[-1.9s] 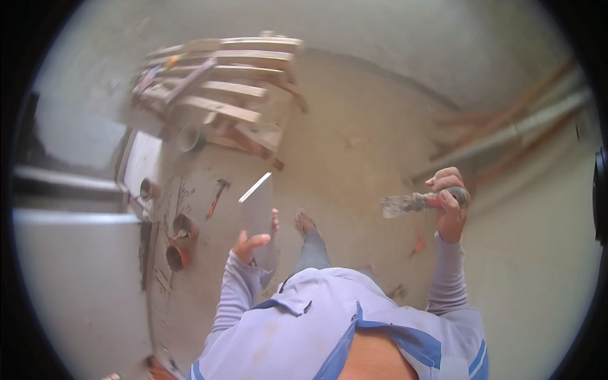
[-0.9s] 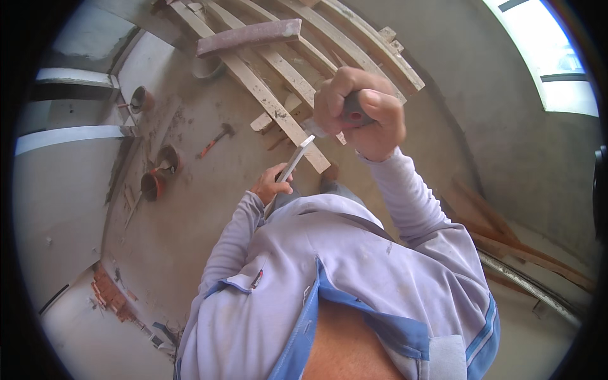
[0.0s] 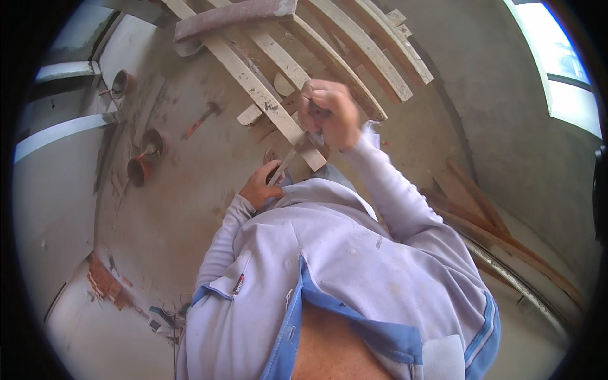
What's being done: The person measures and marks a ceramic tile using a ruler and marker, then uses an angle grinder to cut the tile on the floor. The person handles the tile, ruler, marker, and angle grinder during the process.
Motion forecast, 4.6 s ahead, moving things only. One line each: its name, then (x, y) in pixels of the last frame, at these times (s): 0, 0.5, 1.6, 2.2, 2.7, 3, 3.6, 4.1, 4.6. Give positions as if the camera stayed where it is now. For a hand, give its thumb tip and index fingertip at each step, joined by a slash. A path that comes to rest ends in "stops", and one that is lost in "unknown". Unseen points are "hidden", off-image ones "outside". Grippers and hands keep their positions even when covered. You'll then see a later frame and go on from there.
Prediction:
white ceramic tile strip: (288, 160) (283, 159) (169, 144) (191, 197) (181, 199) (185, 192) (199, 181) (193, 173) (184, 189)
putty knife with red and black handle: (313, 128) (351, 100) (308, 142) (181, 333) (139, 350) (160, 240) (286, 118) (260, 116) (110, 303)
left hand: (279, 196)/(285, 172) (274, 193)/(282, 178) (97, 189)/(97, 171) (181, 209)/(171, 197) (177, 211)/(168, 202) (169, 208)/(161, 202) (166, 208)/(158, 201) (154, 204)/(148, 196) (171, 198)/(162, 187)
right hand: (318, 95)/(310, 117) (351, 61)/(332, 79) (294, 91)/(292, 91) outside/(216, 364) unknown

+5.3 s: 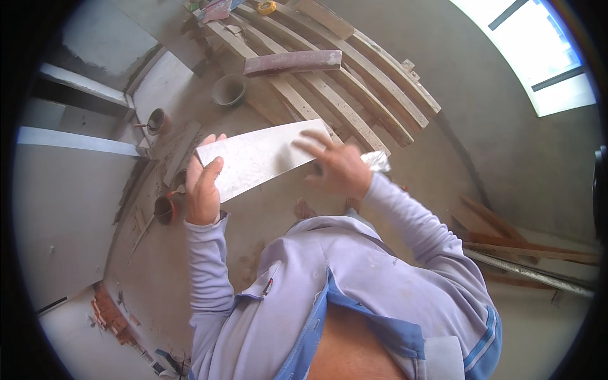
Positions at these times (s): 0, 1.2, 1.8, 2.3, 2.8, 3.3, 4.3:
white ceramic tile strip: (260, 158) (314, 161) (308, 173) (294, 177) (312, 164) (302, 171) (299, 167)
putty knife with red and black handle: (361, 163) (410, 109) (398, 95) (361, 106) (384, 77) (343, 119) (401, 120)
left hand: (218, 162)/(210, 136) (296, 178)/(284, 172) (301, 186)/(288, 182) (295, 184)/(280, 182) (305, 178)/(288, 174) (303, 181)/(289, 177) (294, 184)/(278, 180)
right hand: (311, 176)/(298, 144) (471, 35)/(435, 72) (473, 13)/(448, 52) (413, 12)/(385, 46) (453, 2)/(432, 32) (410, 29)/(357, 75) (466, 75)/(403, 94)

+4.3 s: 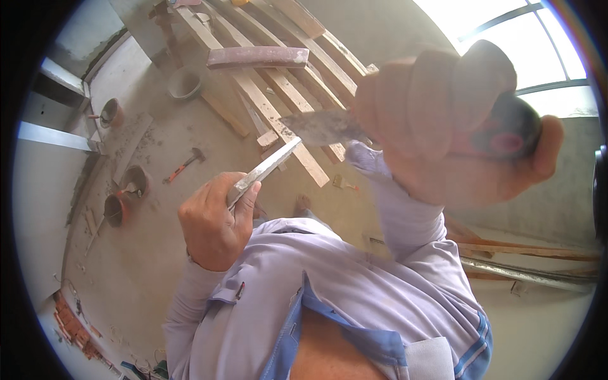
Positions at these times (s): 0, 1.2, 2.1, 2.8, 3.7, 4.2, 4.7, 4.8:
white ceramic tile strip: (265, 169) (254, 177) (242, 178) (245, 178) (258, 168) (268, 171) (278, 173) (276, 173)
putty knife with red and black handle: (380, 128) (302, 118) (318, 120) (328, 113) (349, 107) (352, 102) (327, 106) (341, 103)
left hand: (259, 186)/(243, 182) (244, 192)/(233, 190) (233, 200)/(223, 194) (230, 204)/(221, 199) (233, 199)/(222, 192) (242, 208)/(231, 202) (254, 212)/(243, 205) (252, 212)/(239, 205)
right hand: (448, 94)/(386, 104) (353, 65)/(309, 92) (329, 74)/(297, 105) (367, 75)/(328, 101) (415, 68)/(357, 89) (387, 89)/(344, 106) (347, 82)/(331, 105) (358, 72)/(337, 95)

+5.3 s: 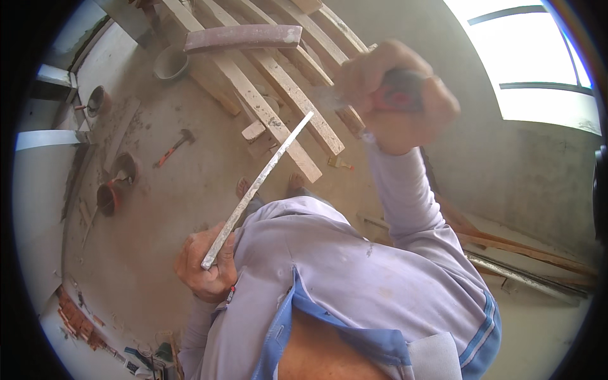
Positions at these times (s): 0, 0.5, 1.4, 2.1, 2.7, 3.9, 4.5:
white ceramic tile strip: (257, 185) (257, 187) (266, 191) (241, 183) (249, 200) (246, 192) (250, 188)
putty knife with red and black handle: (356, 95) (364, 144) (308, 113) (393, 118) (327, 172) (262, 193) (305, 157)
left hand: (233, 236)/(219, 239) (246, 219)/(231, 214) (252, 231)/(238, 219) (215, 227)/(205, 214) (232, 236)/(223, 220) (216, 229)/(211, 219) (220, 232)/(212, 221)
right hand: (393, 64)/(344, 89) (548, 154)/(443, 150) (353, 64)/(318, 100) (445, 106)/(424, 100) (327, 215)/(335, 185) (286, 203)/(286, 191) (309, 166)/(311, 156)

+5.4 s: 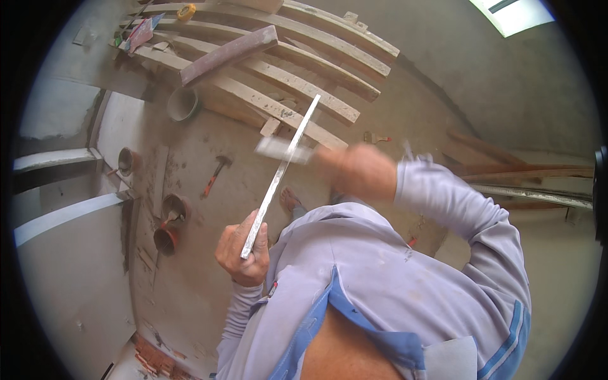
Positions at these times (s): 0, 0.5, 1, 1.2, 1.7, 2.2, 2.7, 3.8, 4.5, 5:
white ceramic tile strip: (280, 173) (281, 174) (284, 170) (280, 171) (278, 185) (277, 179) (281, 174) (279, 172) (301, 192) (300, 194)
putty knife with red and black handle: (309, 156) (324, 132) (337, 103) (324, 133) (333, 116) (327, 128) (321, 152) (331, 117) (377, 161) (347, 222)
left hand: (263, 222)/(254, 212) (264, 224)/(255, 214) (262, 224)/(254, 213) (260, 224)/(253, 215) (282, 224)/(266, 206) (271, 219)/(260, 209) (269, 223)/(258, 208) (261, 219)/(252, 209) (290, 242)/(300, 229) (288, 242)/(298, 234)
right hand: (329, 178)/(323, 168) (333, 156)/(334, 147) (340, 138)/(337, 130) (341, 131)/(339, 126) (347, 146)/(343, 141) (349, 140)/(350, 131) (331, 172)/(327, 160) (339, 150)/(338, 139) (378, 179)/(374, 168) (355, 226)/(362, 222)

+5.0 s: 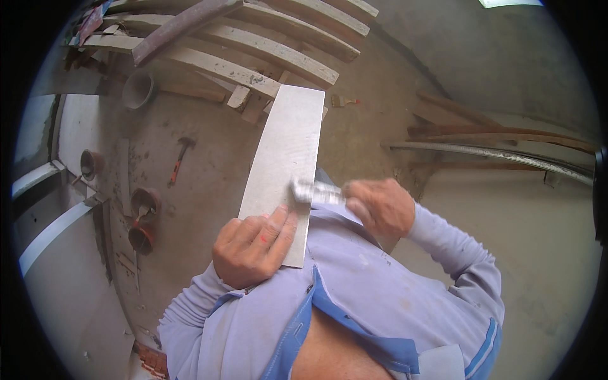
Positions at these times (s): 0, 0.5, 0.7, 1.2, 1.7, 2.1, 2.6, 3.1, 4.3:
white ceramic tile strip: (284, 171) (284, 168) (285, 163) (252, 148) (255, 145) (263, 147) (293, 163) (299, 139) (132, 166)
putty knife with red and black handle: (337, 196) (330, 172) (366, 101) (281, 161) (281, 149) (340, 71) (337, 134) (372, 118) (333, 72)
left hand: (278, 229)/(288, 218) (273, 227)/(286, 217) (270, 227)/(281, 214) (240, 207)/(226, 197) (238, 207)/(226, 195) (251, 213)/(240, 199) (295, 277)/(299, 229) (263, 243)/(307, 195) (145, 239)/(160, 190)
right hand: (348, 199)/(353, 193) (344, 159)/(352, 159) (364, 111)/(365, 119) (291, 170)/(302, 166) (300, 132)/(307, 133) (333, 75)/(336, 90) (316, 135)/(309, 129) (346, 132)/(349, 120) (314, 90)/(330, 67)

